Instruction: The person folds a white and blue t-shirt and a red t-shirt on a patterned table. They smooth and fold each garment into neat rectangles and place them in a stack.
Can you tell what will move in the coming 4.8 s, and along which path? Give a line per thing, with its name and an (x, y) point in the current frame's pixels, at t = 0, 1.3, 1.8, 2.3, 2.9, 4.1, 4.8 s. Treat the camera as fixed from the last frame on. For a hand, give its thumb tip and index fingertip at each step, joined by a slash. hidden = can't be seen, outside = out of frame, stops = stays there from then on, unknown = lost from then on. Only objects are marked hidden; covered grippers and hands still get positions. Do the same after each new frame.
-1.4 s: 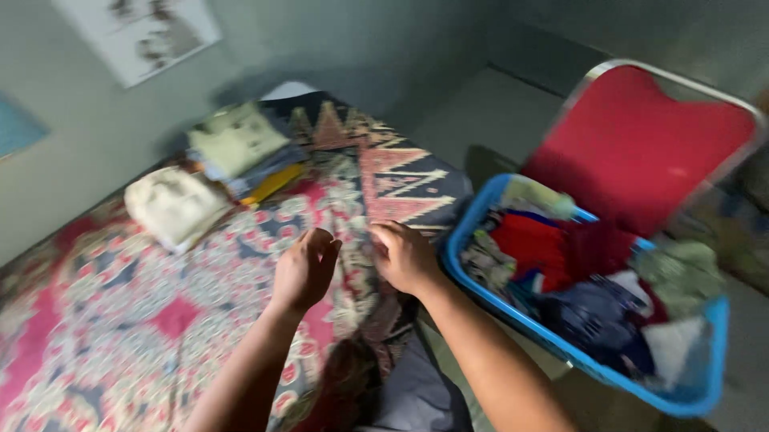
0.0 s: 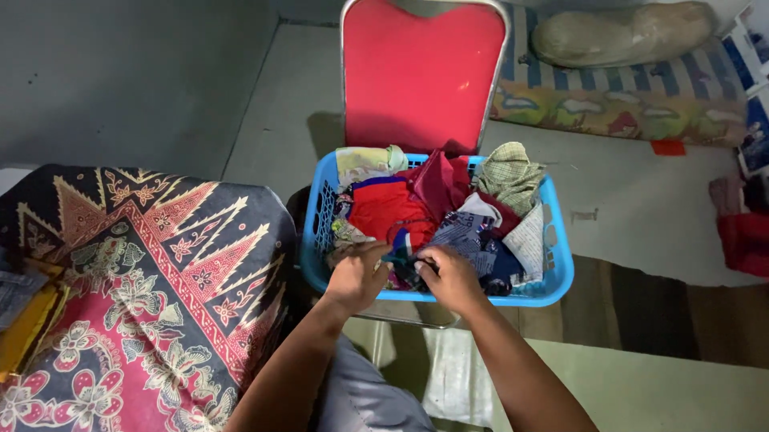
red polo shirt with teal and blue stripes: (389, 215) (411, 213) (400, 199) (418, 223) (295, 258) outside outside
left hand: (385, 265)/(392, 248) (396, 211)/(394, 204) (384, 165)/(392, 168) (448, 238)/(414, 165) (286, 253)/(277, 230) outside outside
right hand: (419, 265)/(419, 254) (428, 209)/(429, 208) (390, 234)/(399, 215) (445, 200)/(437, 187) (301, 216)/(281, 197) outside outside

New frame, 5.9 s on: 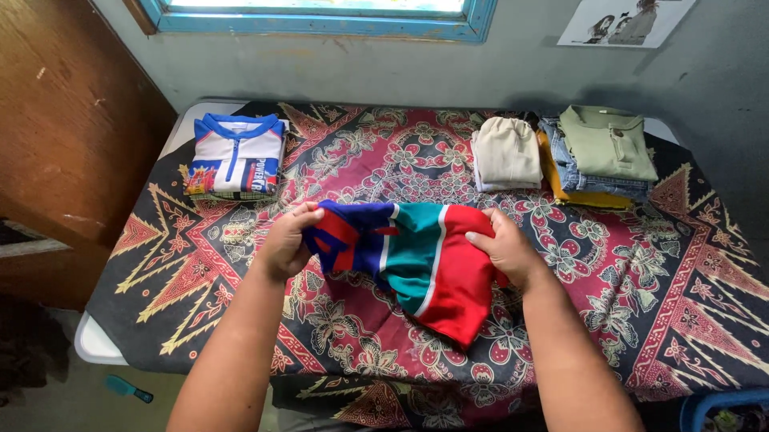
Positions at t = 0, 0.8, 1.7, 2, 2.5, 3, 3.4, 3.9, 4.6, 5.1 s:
red polo shirt with teal and blue stripes: (408, 259) (400, 268) (391, 274) (397, 255) (407, 165) (395, 233) (402, 246) (395, 245) (391, 245) (389, 245)
left hand: (323, 213)/(324, 211) (322, 233)/(337, 214) (304, 236)/(302, 236) (293, 199)/(289, 199) (236, 185)/(248, 168) (309, 297)/(307, 280) (299, 257)/(303, 288) (363, 263)/(342, 223) (341, 237)/(319, 210) (292, 220)/(272, 209)
right hand: (462, 236)/(465, 218) (484, 250)/(481, 240) (490, 260)/(484, 230) (506, 198)/(515, 194) (567, 198)/(578, 186) (502, 303)/(493, 286) (504, 285)/(499, 277) (429, 264)/(445, 227) (438, 247)/(453, 218) (437, 248)/(453, 219)

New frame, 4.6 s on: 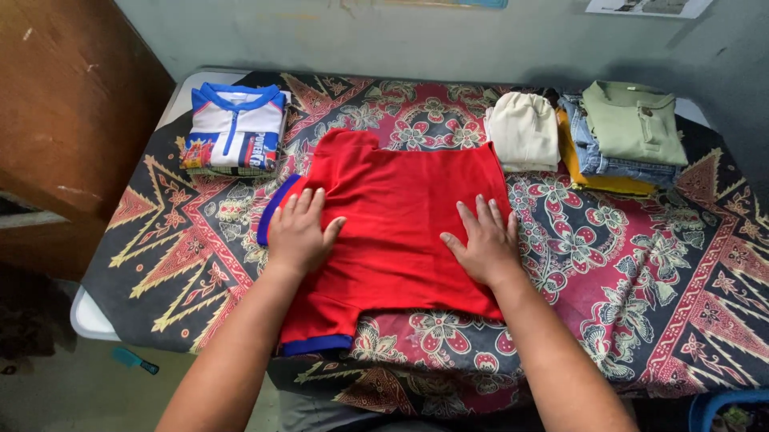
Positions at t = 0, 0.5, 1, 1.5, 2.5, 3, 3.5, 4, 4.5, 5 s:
red polo shirt with teal and blue stripes: (394, 230) (392, 231) (390, 233) (394, 235) (394, 235) (395, 235) (395, 232) (393, 234) (394, 242) (393, 252)
left hand: (342, 220)/(320, 191) (293, 201)/(272, 189) (290, 198)/(277, 182) (363, 277)/(351, 233) (355, 319)/(349, 281) (400, 313)/(391, 305) (382, 298)/(386, 277) (318, 313)/(332, 294) (294, 347)/(310, 328) (278, 371)/(311, 365)
right hand: (443, 234)/(460, 204) (442, 235)/(460, 205) (443, 235)/(461, 205) (440, 273)/(453, 235) (446, 309)/(448, 302) (406, 316)/(410, 293) (455, 294)/(436, 274) (517, 306)/(499, 288) (514, 324)/(509, 313) (529, 344)/(514, 326)

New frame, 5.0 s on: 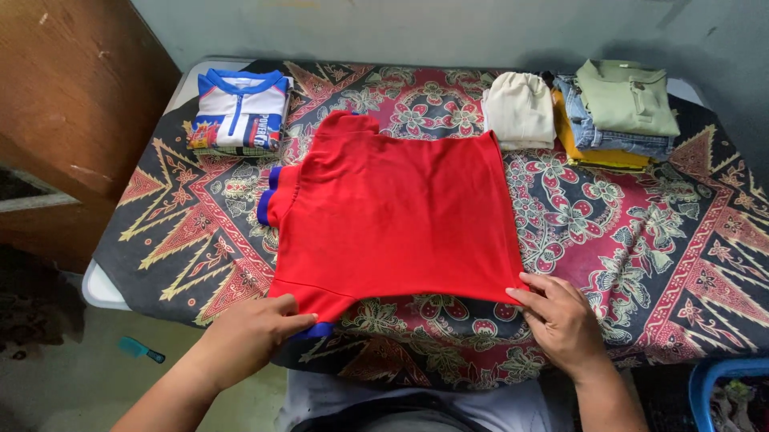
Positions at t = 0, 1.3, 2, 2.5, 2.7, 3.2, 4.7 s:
left hand: (282, 332)/(313, 326) (390, 211)/(371, 176) (379, 199)/(359, 174) (369, 174)/(350, 148) (369, 175)/(349, 148) (367, 166)/(353, 140) (324, 104)/(321, 105)
right hand: (525, 307)/(511, 288) (422, 215)/(440, 184) (424, 205)/(441, 180) (439, 174)/(460, 150) (437, 173)/(459, 151) (437, 170)/(456, 146) (359, 119)/(366, 112)

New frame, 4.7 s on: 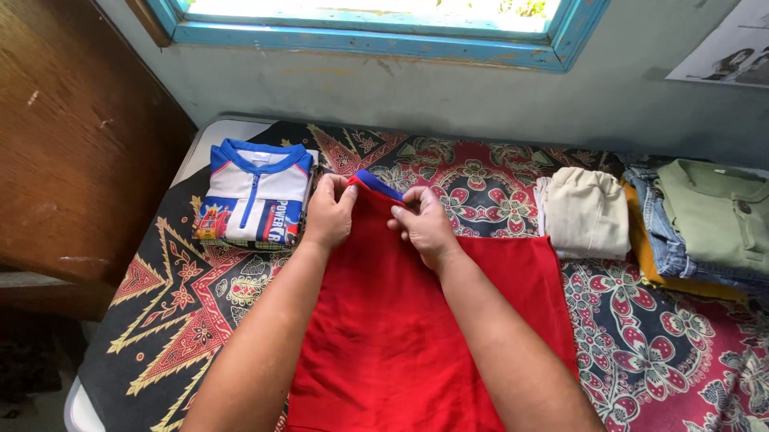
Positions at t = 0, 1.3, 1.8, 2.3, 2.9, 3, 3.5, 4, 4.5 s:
red polo shirt with teal and blue stripes: (415, 330) (429, 345) stops
left hand: (354, 188)/(350, 187) (415, 279)/(402, 237) (408, 320)/(387, 273) (396, 343)/(379, 292) (397, 346)/(379, 297) (396, 348)/(378, 298) (394, 344)/(379, 297) (391, 354)/(380, 311) (397, 408)/(385, 342)
right hand: (394, 208)/(403, 199) (486, 280)/(507, 247) (484, 319)/(501, 283) (487, 344)/(507, 300) (485, 347)/(507, 302) (485, 347)/(507, 302) (487, 345)/(507, 301) (482, 356)/(498, 315) (458, 404)/(475, 345)

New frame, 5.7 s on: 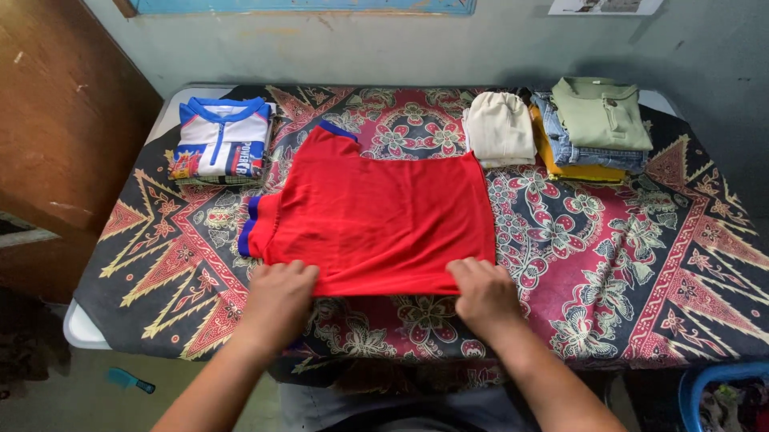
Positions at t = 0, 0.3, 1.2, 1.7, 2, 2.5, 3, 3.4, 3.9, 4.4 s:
red polo shirt with teal and blue stripes: (377, 228) (377, 226) (381, 214) stops
left hand: (305, 301)/(312, 283) (271, 300)/(293, 285) (299, 224)/(291, 220) (282, 196)/(283, 186) (296, 214)/(279, 187) (316, 218)/(304, 190) (347, 241)/(323, 207) (369, 239)/(350, 200) (380, 237)/(362, 205) (378, 240)/(362, 203)
right hand: (471, 290)/(451, 270) (512, 295)/(481, 274) (480, 242)/(487, 234) (491, 222)/(496, 217) (485, 226)/(492, 220) (473, 228)/(482, 215) (429, 239)/(448, 209) (397, 236)/(416, 199) (407, 239)/(424, 204) (430, 237)/(451, 206)

